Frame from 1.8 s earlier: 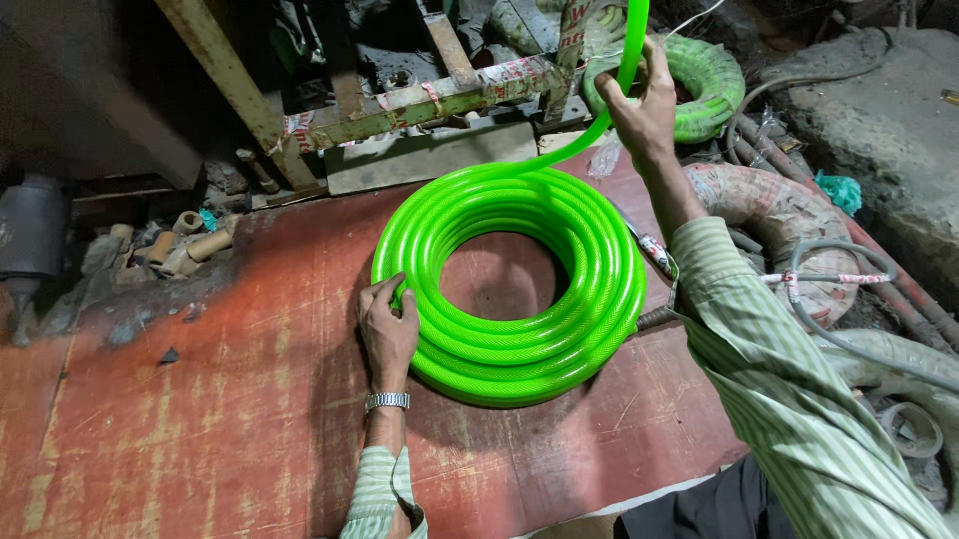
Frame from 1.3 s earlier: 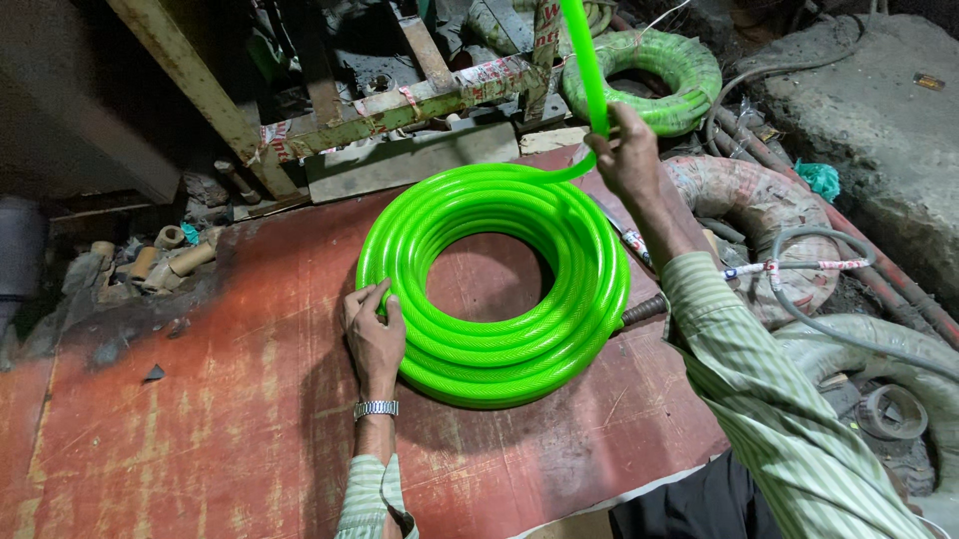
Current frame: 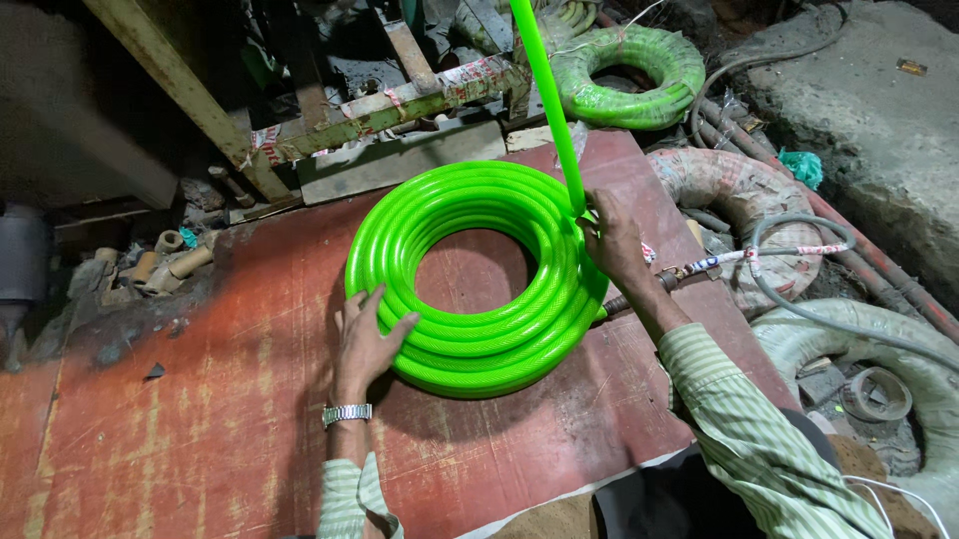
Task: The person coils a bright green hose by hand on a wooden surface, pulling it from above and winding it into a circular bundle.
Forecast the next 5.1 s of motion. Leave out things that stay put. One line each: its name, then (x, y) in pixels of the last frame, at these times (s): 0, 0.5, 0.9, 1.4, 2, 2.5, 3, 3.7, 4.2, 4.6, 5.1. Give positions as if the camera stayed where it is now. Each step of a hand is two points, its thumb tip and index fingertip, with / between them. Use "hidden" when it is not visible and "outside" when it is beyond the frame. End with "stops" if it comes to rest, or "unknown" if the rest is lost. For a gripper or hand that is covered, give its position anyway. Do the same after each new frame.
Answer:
left hand: (415, 312)/(380, 286) (448, 337)/(394, 293) (504, 352)/(500, 323) (511, 352)/(499, 322) (467, 77)/(443, 77) (446, 156)/(419, 140) (446, 210)/(426, 196) (472, 266)/(453, 245) (466, 296)/(453, 278) (458, 317)/(447, 297) (452, 331)/(443, 313)
right hand: (576, 219)/(582, 191) (586, 246)/(587, 209) (590, 258)/(591, 218) (589, 261)/(580, 225) (589, 264)/(574, 233) (586, 263)/(575, 233) (587, 230)/(596, 221) (584, 252)/(593, 230) (583, 257)/(590, 234) (583, 266)/(585, 240) (574, 274)/(583, 251)

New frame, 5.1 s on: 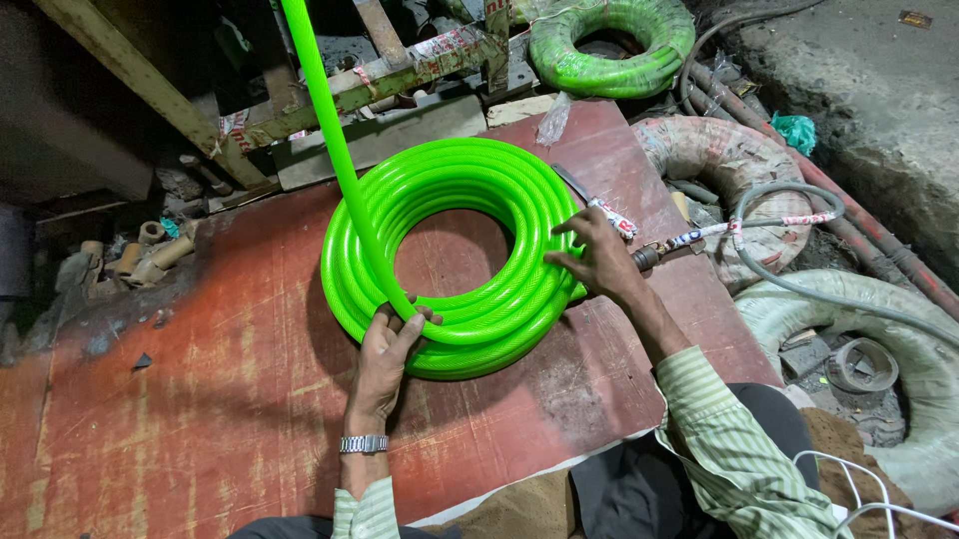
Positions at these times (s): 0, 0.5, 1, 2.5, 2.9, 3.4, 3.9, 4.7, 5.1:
bright green hose coil: (453, 258) (453, 258) (453, 256) (447, 254) (448, 251) (449, 252) (446, 252) (430, 258) (418, 262)
left hand: (421, 318)/(414, 299) (420, 326)/(414, 311) (373, 305)/(347, 277) (347, 290)/(336, 287) (334, 282)/(319, 278) (343, 285)/(321, 270) (343, 285)/(321, 269) (333, 287)/(325, 243) (326, 291)/(298, 247)
right hand: (546, 255)/(556, 232) (526, 313)/(532, 306) (509, 320)/(514, 308) (477, 351)/(463, 341) (412, 360)/(397, 347) (394, 350)/(382, 339) (401, 360)/(380, 336) (343, 233)/(351, 219) outside

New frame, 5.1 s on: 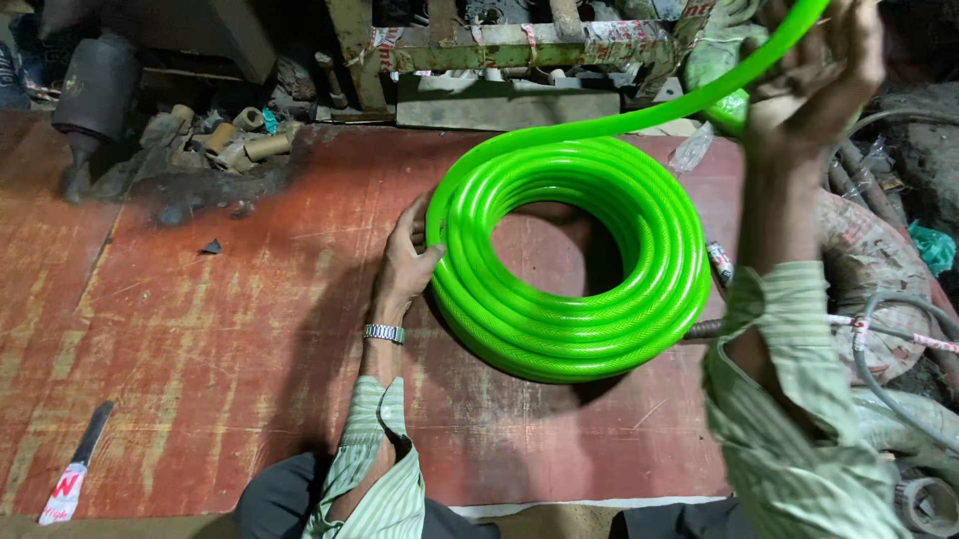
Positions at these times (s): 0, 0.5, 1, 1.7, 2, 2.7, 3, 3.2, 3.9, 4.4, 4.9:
left hand: (439, 247)/(427, 193) (441, 243)/(441, 205) (441, 241)/(442, 215) (445, 243)/(446, 217) (446, 242)/(446, 216) (449, 238)/(448, 214) (454, 228)/(453, 207) (450, 197)/(462, 176) (455, 192)/(467, 175) (456, 217)/(464, 194) (454, 234)/(458, 208)
right hand: (867, 3)/(826, 1) (775, 35)/(815, 15) (683, 103)/(709, 69) (661, 124)/(666, 106) (668, 139)/(672, 121) (672, 166)/(674, 147) (703, 146)/(735, 112) (744, 143)/(782, 108) (723, 204)/(739, 176) (716, 234)/(730, 209) (714, 247)/(731, 235)

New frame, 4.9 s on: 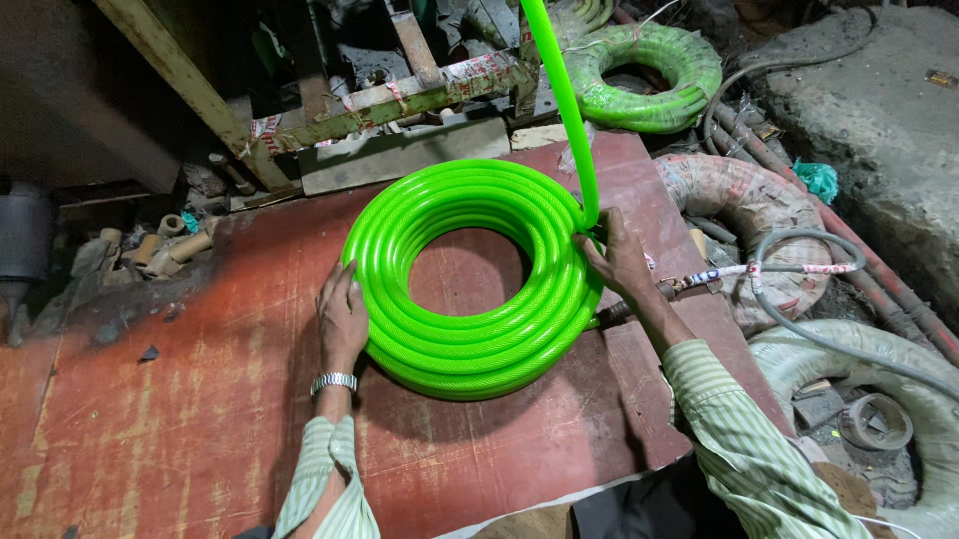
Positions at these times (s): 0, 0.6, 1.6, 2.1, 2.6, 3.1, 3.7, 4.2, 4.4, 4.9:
bright green hose coil: (474, 279) (471, 279) (477, 279) (477, 282) (475, 280) (474, 278) (465, 282) (461, 287) stops
left hand: (355, 284)/(355, 260) (371, 314)/(360, 288) (461, 59)/(407, 53) (444, 146)/(440, 151) (459, 195)/(437, 163) (453, 236)/(436, 209) (457, 282)/(447, 255) (448, 316)/(440, 287) (448, 329)/(441, 301) (438, 345)/(440, 326)
right hand: (581, 236)/(593, 221) (580, 258)/(590, 215) (589, 265)/(587, 228) (610, 257)/(589, 231) (579, 258)/(597, 229) (585, 265)/(595, 233) (585, 278)/(599, 248) (572, 301)/(599, 268) (573, 303)/(599, 268) (552, 336)/(587, 288)

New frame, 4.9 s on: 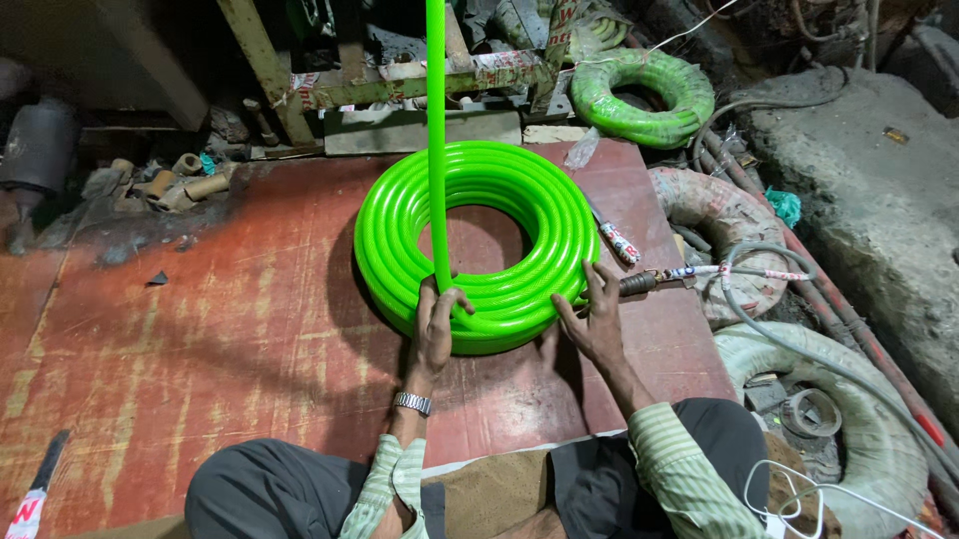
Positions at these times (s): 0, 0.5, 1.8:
left hand: (454, 288)/(454, 276) (449, 296)/(450, 305) (372, 264)/(360, 257)
right hand: (552, 297)/(587, 258) (551, 299)/(584, 261) (512, 334)/(502, 317)

